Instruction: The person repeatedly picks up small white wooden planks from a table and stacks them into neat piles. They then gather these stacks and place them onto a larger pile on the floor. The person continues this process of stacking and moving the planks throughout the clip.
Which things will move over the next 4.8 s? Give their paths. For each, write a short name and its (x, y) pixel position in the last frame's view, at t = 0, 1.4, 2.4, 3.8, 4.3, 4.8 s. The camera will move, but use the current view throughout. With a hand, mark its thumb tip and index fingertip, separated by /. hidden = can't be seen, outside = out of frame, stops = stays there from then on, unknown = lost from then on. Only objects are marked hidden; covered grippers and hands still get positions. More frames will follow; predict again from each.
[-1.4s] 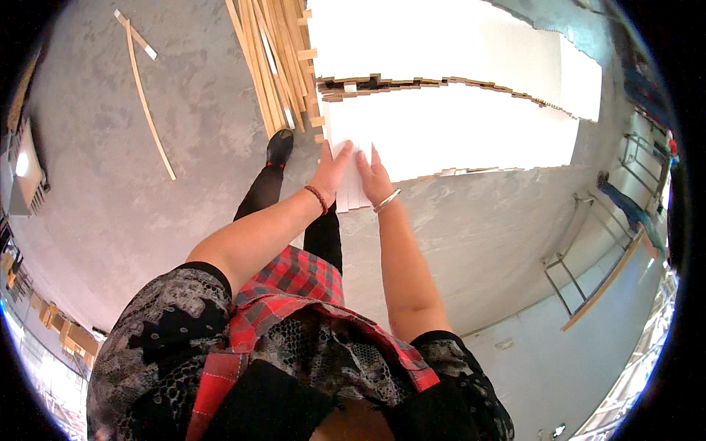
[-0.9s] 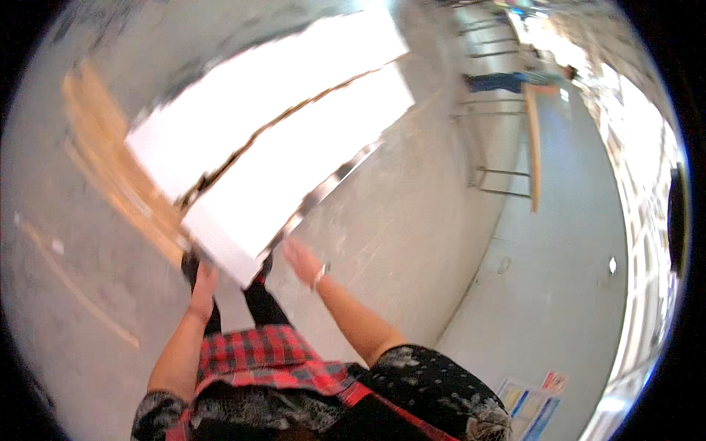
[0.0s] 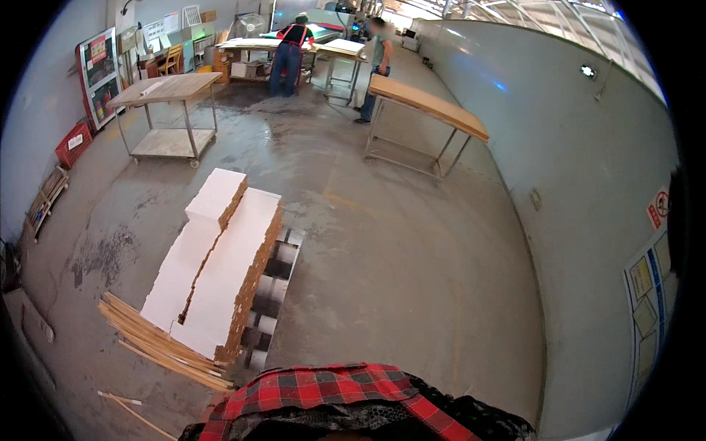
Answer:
left hand: (233, 388)/(231, 394) (302, 156)/(302, 161) (299, 89)/(297, 93) (317, 51)/(314, 53) (320, 29)/(318, 29) (304, 53)/(301, 54)
right hand: (385, 375)/(384, 370) (402, 226)/(404, 233) (355, 131)/(357, 137) (359, 60)/(360, 62) (365, 41)/(364, 41) (346, 58)/(349, 60)

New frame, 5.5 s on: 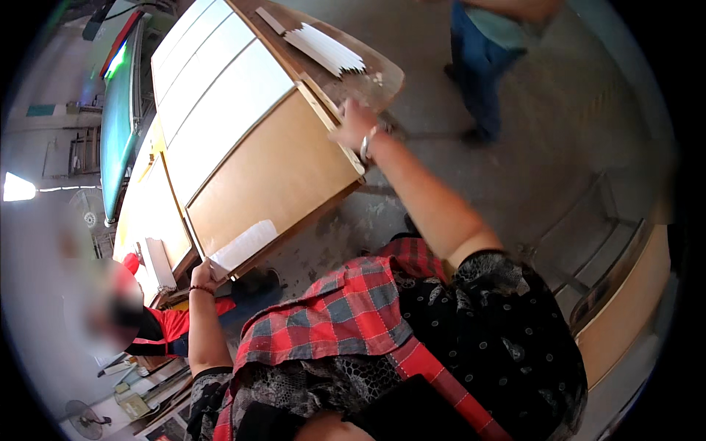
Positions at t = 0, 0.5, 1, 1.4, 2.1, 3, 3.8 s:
large brown board with rows of white planks: (229, 116) (225, 140) (103, 177) (132, 179) (160, 162) (184, 180) (304, 259)
left hand: (205, 255)/(215, 255) (167, 265)/(171, 261) (221, 258)/(229, 264) (236, 263)/(234, 268) (226, 257)/(241, 262) (207, 270)/(216, 274) (285, 329)/(289, 327)
right hand: (329, 130)/(345, 112) (251, 141)/(269, 135) (328, 160)/(349, 135) (355, 137)/(374, 130) (364, 126)/(390, 130) (366, 120)/(387, 131) (489, 266)/(486, 261)

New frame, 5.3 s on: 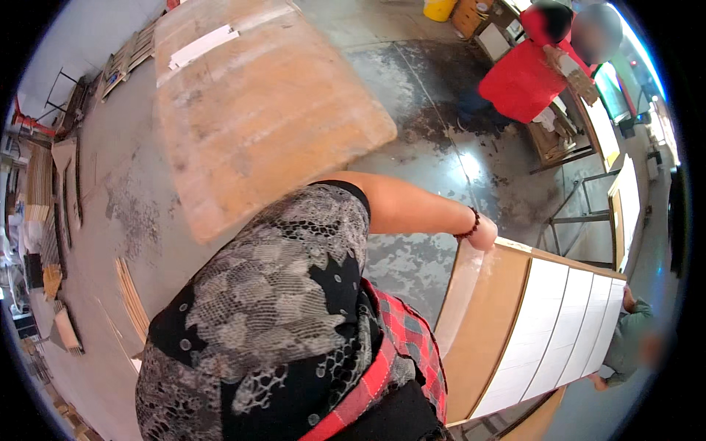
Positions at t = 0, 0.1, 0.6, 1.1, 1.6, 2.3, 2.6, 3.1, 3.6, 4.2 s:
large brown board with rows of white planks: (546, 325) (547, 331) (567, 380) (569, 385) (580, 343) (594, 283) (584, 283) (561, 269) (566, 292) (617, 350)
left hand: (489, 248)/(476, 239) (485, 243)/(472, 234) (494, 272)/(472, 251) (457, 338)/(443, 330) (491, 328)/(473, 325) (485, 307)/(467, 291) (467, 301)/(446, 274) (453, 403)/(432, 388) (464, 417)/(430, 415) (590, 390)/(589, 394)
right hand: (471, 385)/(456, 387) (470, 391)/(454, 392) outside outside outside/(483, 440) (541, 412)/(530, 409) (534, 416)/(518, 411) (576, 374)/(565, 370) (554, 386)/(550, 386) (601, 369)/(603, 362)

